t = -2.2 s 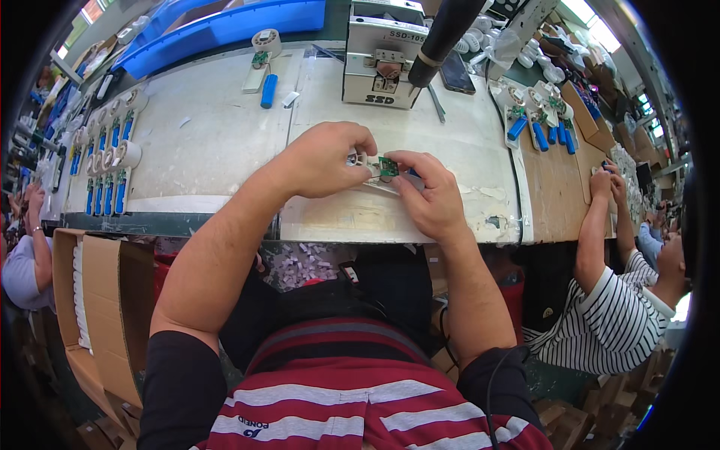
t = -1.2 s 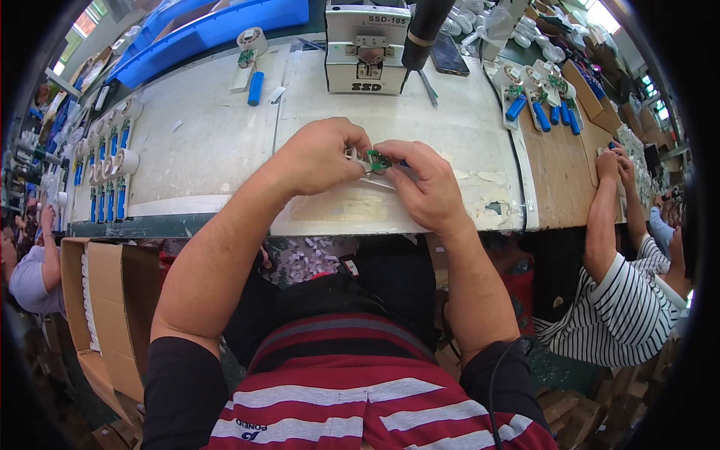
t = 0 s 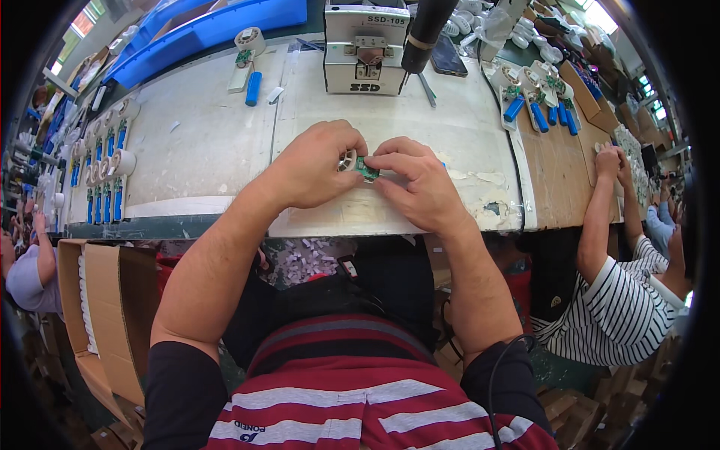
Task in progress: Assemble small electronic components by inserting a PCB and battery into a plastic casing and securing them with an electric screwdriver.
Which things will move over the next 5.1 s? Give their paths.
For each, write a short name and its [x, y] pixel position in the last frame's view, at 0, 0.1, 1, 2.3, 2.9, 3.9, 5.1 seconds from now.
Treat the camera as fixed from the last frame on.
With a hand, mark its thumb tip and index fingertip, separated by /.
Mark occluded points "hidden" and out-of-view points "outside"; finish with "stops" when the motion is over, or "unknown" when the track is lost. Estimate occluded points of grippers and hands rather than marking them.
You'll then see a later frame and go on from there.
white fan casing with green PCB and blue battery: [367, 169] [367, 169] [374, 172] [377, 175] [377, 174] [376, 172] [386, 174]
black electric screwdriver: [430, 25] [430, 25] [422, 0] outside outside outside outside
left hand: [355, 176]/[359, 154] [356, 175]/[359, 157] [358, 175]/[358, 158] [359, 181]/[360, 164] [360, 181]/[361, 165] [361, 184]/[361, 159] [344, 129]/[356, 132]
right hand: [380, 182]/[370, 165] [380, 183]/[370, 166] [410, 40]/[444, 18] outside outside outside [543, 22]/outside

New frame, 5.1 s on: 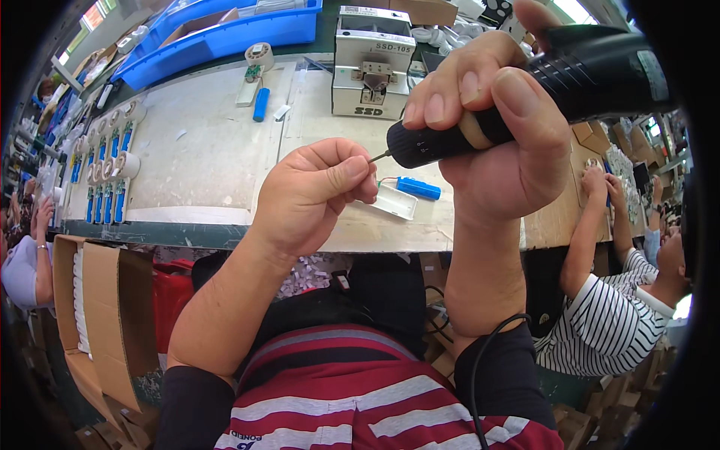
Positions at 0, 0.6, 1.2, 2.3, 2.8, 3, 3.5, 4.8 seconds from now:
white fan casing with green PCB and blue battery: [388, 199] [374, 195] stops
black electric screwdriver: [546, 92] [525, 121] [509, 121] [461, 115] stops
left hand: [352, 156]/[362, 159] [356, 199]/[364, 181] [355, 199]/[365, 185] [359, 204]/[363, 187] stops
right hand: [536, 81]/outside [496, 126]/[495, 49] [474, 130]/[477, 59] [403, 132]/[417, 83] [402, 132]/[418, 83] [400, 138]/[416, 87] [407, 133]/[423, 83] [405, 132]/[420, 83]

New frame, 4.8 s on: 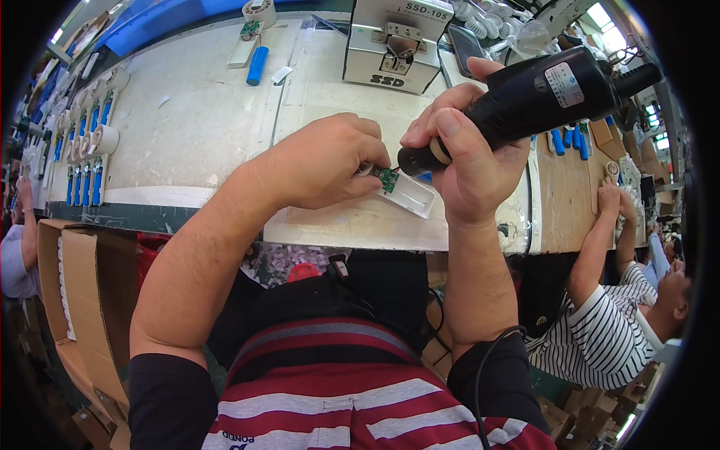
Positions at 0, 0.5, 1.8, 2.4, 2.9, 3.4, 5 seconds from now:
black electric screwdriver: [515, 105] [505, 101] [482, 17] outside outside outside outside
right hand: [444, 114]/[465, 56] [428, 117]/[451, 60] [442, 50]/[465, 9] outside outside outside outside

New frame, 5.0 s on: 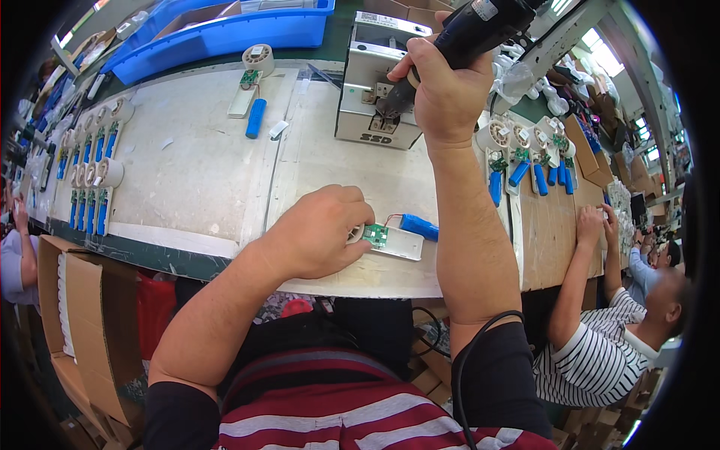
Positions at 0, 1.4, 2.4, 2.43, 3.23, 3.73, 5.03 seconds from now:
white fan casing with green PCB and blue battery: [378, 237] [373, 231] [357, 232] [353, 231] [199, 101] [208, 92] [208, 92]
white fan casing with green PCB and blue battery: [496, 162] hidden hidden hidden [499, 161] [443, 226] [369, 244]
black electric screwdriver: [461, 40] [491, 166] [517, 97] [514, 97] [431, 68] stops
left hand: [363, 245]/[363, 227] [360, 242]/[361, 221] [325, 238]/[340, 209] [323, 239]/[338, 210] [191, 71]/[210, 59] [291, 221]/[320, 201] [358, 237]/[359, 225]
right hand: [415, 39]/[436, 17] [407, 201]/[430, 136] [450, 148]/[469, 124] [450, 148]/[467, 125] [478, 175]/[503, 164] [448, 258]/[457, 242] [376, 253]/[374, 230]

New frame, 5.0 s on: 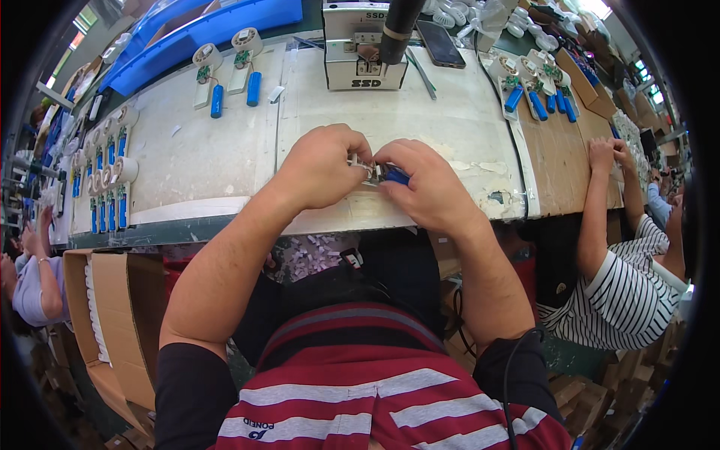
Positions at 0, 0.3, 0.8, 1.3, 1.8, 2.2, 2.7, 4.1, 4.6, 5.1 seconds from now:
white fan casing with green PCB and blue battery: [375, 173] [373, 172] [367, 172] [370, 168] [372, 169] [371, 168] [370, 167] [364, 173] [357, 171] [362, 176]
left hand: [365, 173]/[365, 163] [361, 169]/[359, 160] [350, 179]/[357, 156] [358, 180]/[359, 161] [358, 178]/[356, 163] [357, 177]/[355, 162] [358, 177]/[355, 162] [349, 183]/[348, 164] [352, 184]/[351, 163] [357, 189]/[356, 168]
right hand: [384, 184]/[378, 162] [382, 182]/[375, 161] [380, 180]/[372, 161] [379, 179]/[378, 163] [382, 179]/[381, 162] [381, 177]/[379, 158] [381, 177]/[380, 159] [374, 183]/[372, 166] [373, 190]/[364, 174] [383, 189]/[372, 171]

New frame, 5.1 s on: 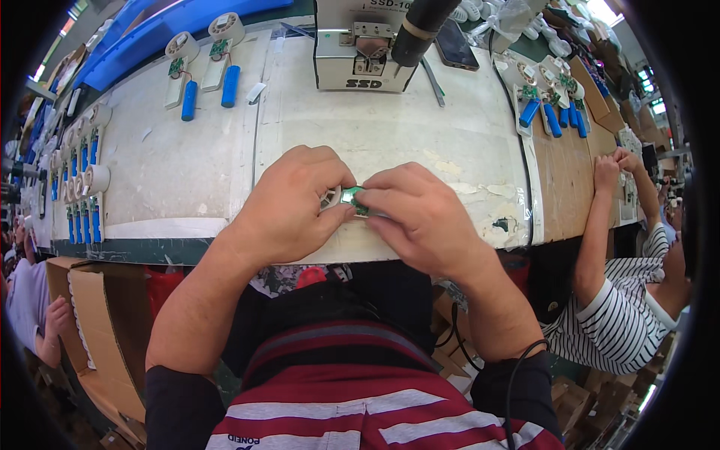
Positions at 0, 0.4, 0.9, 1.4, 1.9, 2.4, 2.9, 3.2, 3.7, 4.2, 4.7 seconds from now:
black electric screwdriver: [424, 22] [449, 4] outside outside outside outside outside [512, 83] [492, 90] [473, 97] [478, 104]
right hand: [377, 217]/[365, 196] [443, 13]/outside outside outside outside outside outside [422, 93]/[436, 26] unknown

